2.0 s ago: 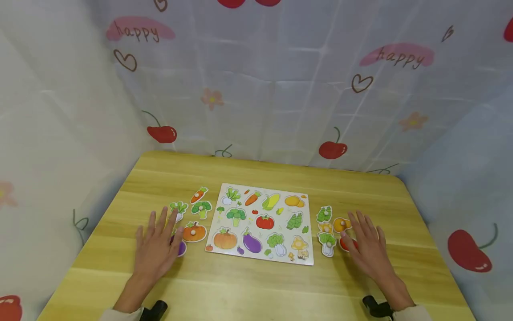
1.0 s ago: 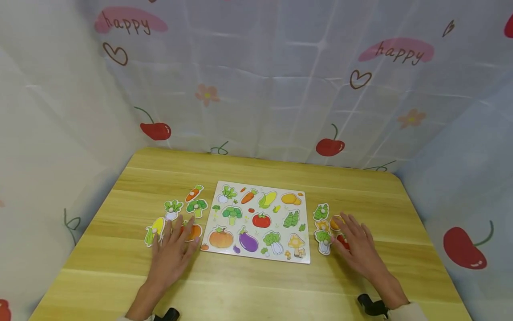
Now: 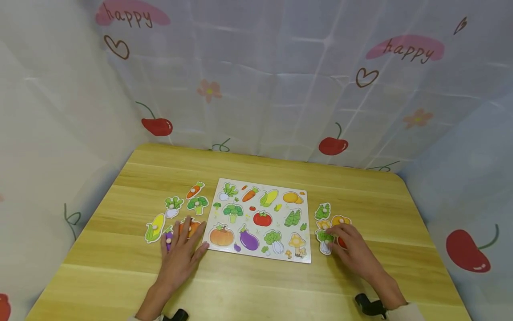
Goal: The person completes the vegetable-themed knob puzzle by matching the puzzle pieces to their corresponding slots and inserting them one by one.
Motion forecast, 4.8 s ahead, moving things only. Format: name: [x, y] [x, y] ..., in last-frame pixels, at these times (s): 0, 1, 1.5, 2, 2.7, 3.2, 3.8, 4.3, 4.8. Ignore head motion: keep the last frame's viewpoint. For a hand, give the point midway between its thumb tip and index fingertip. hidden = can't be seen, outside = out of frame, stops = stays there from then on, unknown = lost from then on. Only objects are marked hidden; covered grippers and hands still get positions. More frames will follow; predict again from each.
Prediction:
napa cabbage puzzle piece: [325, 242] [324, 242] [323, 242] [322, 242] [305, 237] [291, 240] [277, 242] stops
right hand: [329, 240] [328, 244] [327, 245] [326, 243] [310, 239] [293, 241] [279, 243] stops

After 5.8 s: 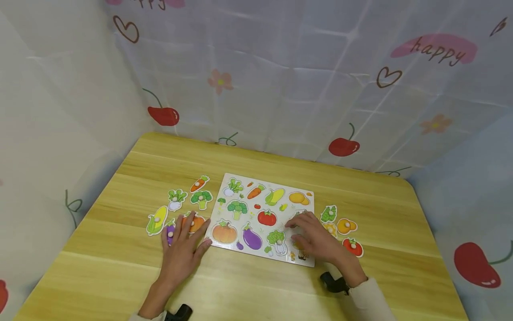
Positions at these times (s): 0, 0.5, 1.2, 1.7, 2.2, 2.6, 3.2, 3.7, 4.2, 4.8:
mushroom puzzle piece: [329, 229] [329, 229] [329, 229] [329, 229] [327, 233] [327, 232] [328, 233] [324, 234] [316, 238] [307, 244]
right hand: [291, 234] [307, 232] [328, 229] [334, 233] [333, 233] [331, 234] [331, 234] [326, 235] [318, 239] [309, 245]

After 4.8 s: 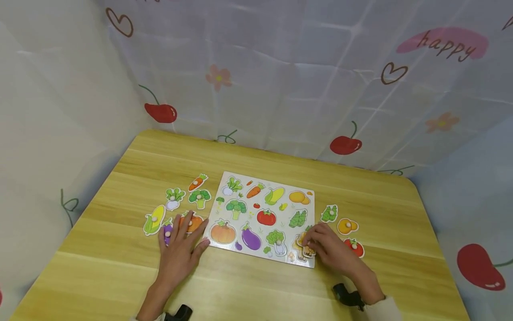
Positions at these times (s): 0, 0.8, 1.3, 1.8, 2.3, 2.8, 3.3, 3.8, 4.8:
right hand: [309, 246] [303, 248] [302, 249] [300, 247] [303, 244] [321, 228] [328, 220] [334, 215] [330, 217]

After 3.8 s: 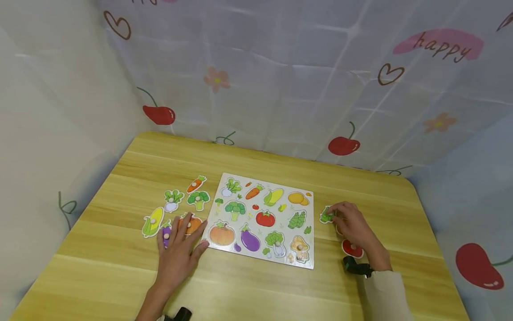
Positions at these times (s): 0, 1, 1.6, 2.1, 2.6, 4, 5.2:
green pea pod puzzle piece: [328, 215] [325, 217] [319, 215] [305, 217] [298, 220] stops
right hand: [333, 216] [329, 217] [323, 215] [309, 218] [301, 220] [300, 220] [335, 221]

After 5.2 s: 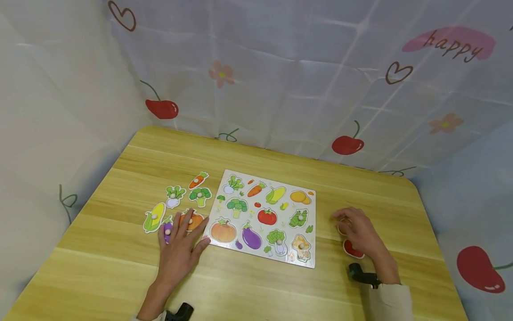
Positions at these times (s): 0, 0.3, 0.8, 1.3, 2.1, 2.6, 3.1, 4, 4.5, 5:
orange-yellow potato puzzle piece: [345, 227] [345, 227] [345, 227] [347, 227] [346, 226] [342, 222] [330, 211] [310, 199] [300, 197] [299, 196]
right hand: [338, 221] [342, 222] [349, 224] [350, 228] [348, 227] [345, 224] [334, 213] [314, 199] [304, 197] [301, 198]

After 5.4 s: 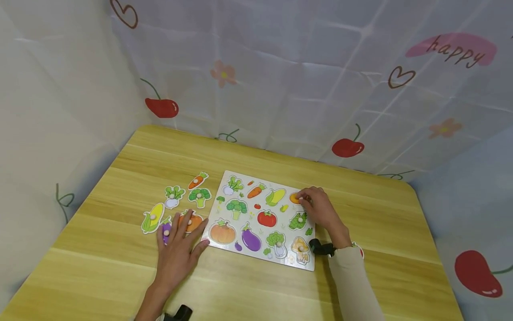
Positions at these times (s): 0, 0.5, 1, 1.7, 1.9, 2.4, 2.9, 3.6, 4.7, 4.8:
red tomato puzzle piece: [353, 251] [353, 251] [353, 251] [353, 251] [353, 251] [353, 251] [352, 250] [341, 237] [323, 228] [322, 228]
right hand: [300, 199] [307, 201] [327, 217] [345, 240] [350, 244] [353, 250] [354, 249] [343, 237] [325, 228] [323, 227]

